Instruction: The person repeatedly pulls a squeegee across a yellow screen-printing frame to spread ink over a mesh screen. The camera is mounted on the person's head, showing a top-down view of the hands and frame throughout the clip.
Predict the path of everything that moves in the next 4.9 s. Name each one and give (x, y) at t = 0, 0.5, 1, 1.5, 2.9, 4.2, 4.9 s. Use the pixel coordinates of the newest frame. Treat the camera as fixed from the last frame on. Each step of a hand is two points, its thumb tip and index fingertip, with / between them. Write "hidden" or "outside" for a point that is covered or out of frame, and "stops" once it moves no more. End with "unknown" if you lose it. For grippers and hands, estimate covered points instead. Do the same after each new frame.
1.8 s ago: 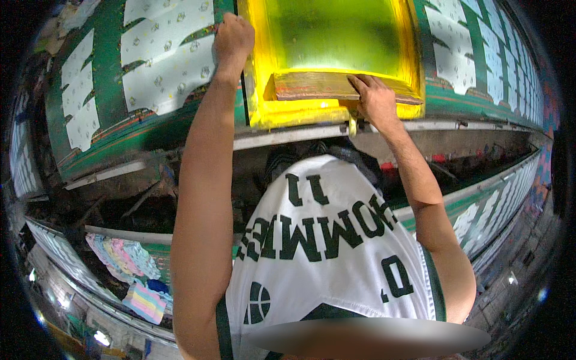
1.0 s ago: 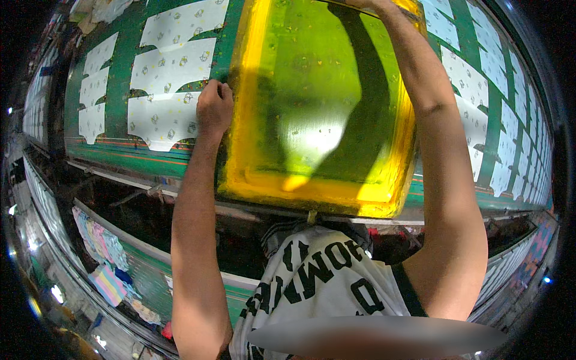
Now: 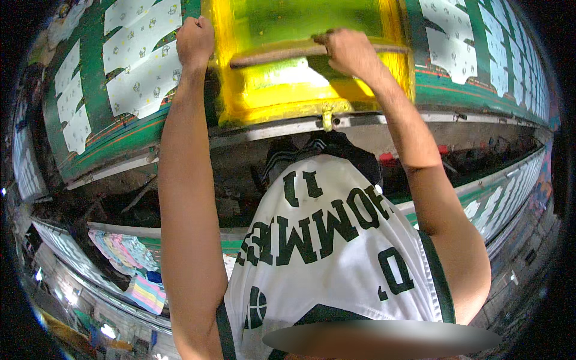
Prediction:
yellow screen-printing frame: (306, 13) (306, 13) (306, 8) outside (438, 24) (432, 28) (432, 28)
wooden squeegee: (320, 52) (325, 79) (336, 101) (325, 105) (448, 106) (454, 96) outside
left hand: (204, 17)/(197, 26) (209, 18)/(197, 24) (197, 23)/(188, 34) (189, 30)/(183, 40) (382, 8)/(365, 8) (392, 7)/outside (393, 13)/(382, 12)
right hand: (330, 51)/(323, 42) (339, 85)/(330, 73) (366, 100)/(367, 78) (397, 71)/(402, 58) (473, 86)/(477, 75) (461, 100)/(456, 92) outside

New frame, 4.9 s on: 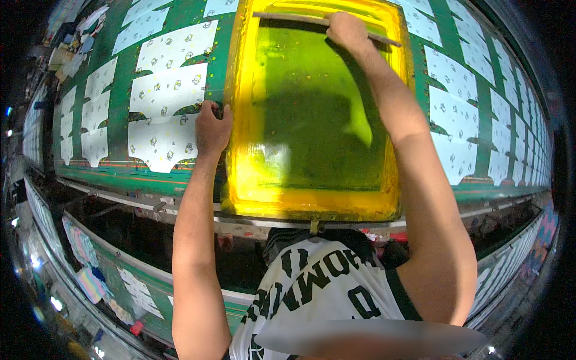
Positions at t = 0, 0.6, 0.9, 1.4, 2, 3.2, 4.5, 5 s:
yellow screen-printing frame: (317, 101) (317, 101) (317, 101) (317, 101) (318, 103) (378, 102) (438, 131) (437, 125)
wooden squeegee: (329, 24) (340, 12) (331, 58) (321, 192) (314, 208) (362, 205) (449, 205) (449, 184)
left hand: (228, 106)/(216, 108) (225, 108)/(213, 111) (227, 105)/(215, 108) (232, 99)/(221, 100) (225, 97)/(213, 98) (250, 88)/(239, 94) (397, 112)/(375, 112) (405, 111)/(384, 105)
right hand: (332, 33)/(331, 27) (337, 8)/(338, 7) (342, 65)/(343, 61) (332, 199)/(323, 183) (322, 218)/(321, 203) (440, 169)/(446, 153) (451, 218)/(451, 203) (453, 191)/(451, 180)

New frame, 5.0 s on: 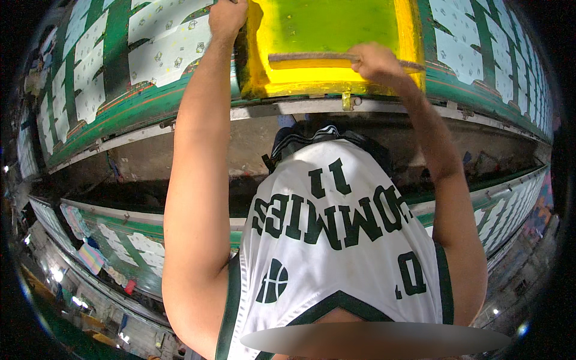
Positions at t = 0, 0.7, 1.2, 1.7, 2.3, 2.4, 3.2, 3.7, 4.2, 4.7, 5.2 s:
yellow screen-printing frame: (333, 7) (333, 7) (333, 7) (333, 7) (333, 7) (333, 7) (333, 7) (333, 7) (332, 4) outside (438, 23)
wooden squeegee: (347, 59) (338, 25) outside outside outside outside (349, 74) (352, 81) (344, 92) (357, 91) (451, 102)
left hand: outside/(229, 2) outside/(233, 7) (234, 2)/(227, 13) (232, 4)/(224, 15) (231, 3)/(222, 16) (232, 3)/(223, 16) outside/(225, 6) (229, 0)/(215, 10) (223, 3)/(211, 15) outside/(217, 5) (376, 1)/outside
right hand: (356, 67)/(351, 55) (351, 33)/(341, 18) outside outside outside outside (358, 79)/(350, 65) (355, 85)/(350, 75) (407, 53)/(414, 49) (430, 54)/(434, 51) (481, 80)/(482, 75)

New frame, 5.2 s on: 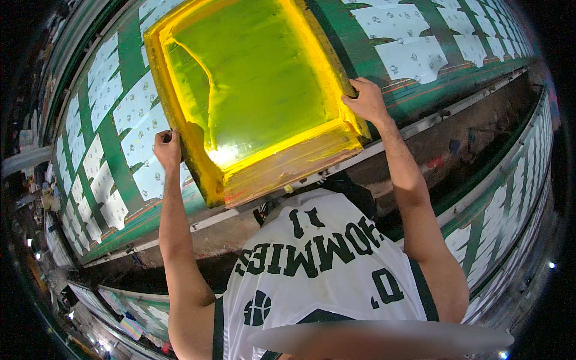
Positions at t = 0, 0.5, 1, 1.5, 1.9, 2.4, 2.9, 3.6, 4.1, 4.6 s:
yellow screen-printing frame: (248, 81) (268, 73) (275, 82) (270, 77) stops
wooden squeegee: (295, 168) (314, 159) (310, 157) (295, 113) (253, 26) (249, 17) (238, 5) (280, 111) (307, 136) (312, 154)
left hand: (174, 130)/(168, 134) (191, 122)/(184, 127) (191, 115)/(187, 123) (194, 115)/(192, 122) (195, 119)/(194, 127) (193, 122)/(194, 131) (193, 121)/(194, 132) (188, 116)/(190, 123) (199, 111)/(193, 119) (193, 112)/(189, 124)
right hand: (344, 97)/(349, 85) (361, 92)/(368, 78) (328, 169)/(311, 157) (299, 118)/(295, 111) (253, 29)/(254, 26) (247, 21)/(245, 17) (229, 7)/(230, 3) (287, 107)/(281, 104) (319, 137)/(305, 129) (325, 165)/(310, 149)

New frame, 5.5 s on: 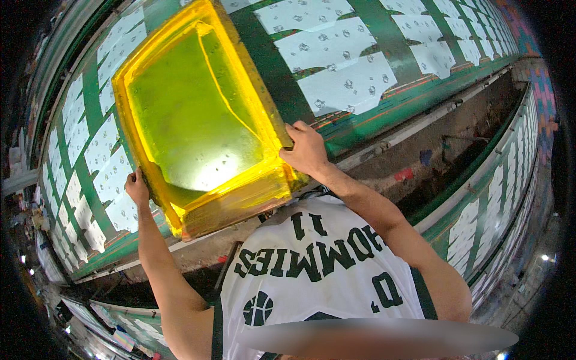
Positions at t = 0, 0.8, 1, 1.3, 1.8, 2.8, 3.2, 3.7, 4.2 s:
yellow screen-printing frame: (196, 117) (315, 60) (320, 61) (321, 65) (325, 67) (320, 61) stops
wooden squeegee: (239, 205) (371, 137) (374, 137) (372, 135) (374, 131) outside outside (324, 35) (370, 123)
left hand: (138, 168)/(139, 175) (248, 92)/(236, 99) (253, 94)/(242, 101) (253, 94)/(242, 101) (261, 89)/(247, 95) (263, 93)/(254, 102) (263, 93)/(256, 103) (262, 91)/(254, 101) (263, 86)/(252, 95)
right hand: (284, 150)/(288, 128) (403, 88)/(403, 73) (405, 92)/(405, 77) (406, 89)/(408, 76) (389, 140)/(376, 129) outside outside (329, 36)/(324, 34) (377, 127)/(366, 116)

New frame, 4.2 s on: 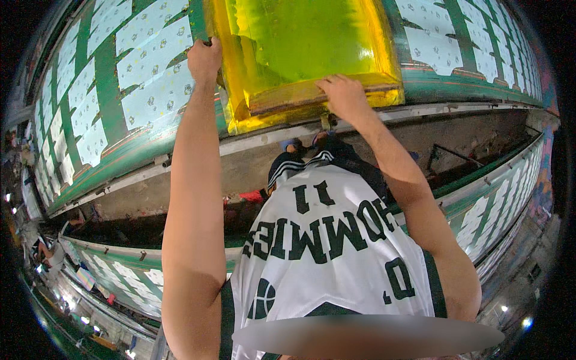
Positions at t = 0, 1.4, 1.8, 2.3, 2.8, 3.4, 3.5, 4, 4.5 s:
yellow screen-printing frame: (301, 25) (311, 8) (388, 10) (416, 21) (417, 35) (419, 26) stops
wooden squeegee: (324, 94) (333, 106) (418, 90) (442, 96) (454, 94) (441, 77) (437, 55) outside (421, 6)
left hand: (215, 39)/(206, 48) (202, 40)/(197, 51) (313, 4)/(301, 8) (371, 17)/(359, 18) (371, 17)/(358, 19) (378, 17)/(365, 19) (378, 16)/(367, 19) (375, 19)/(367, 25) (374, 19)/(366, 25)
right hand: (332, 101)/(321, 85) (401, 64)/(405, 51) (449, 66)/(453, 56) (463, 77)/(465, 69) (461, 102)/(459, 87) (446, 86)/(443, 71) (441, 62)/(438, 50) outside outside

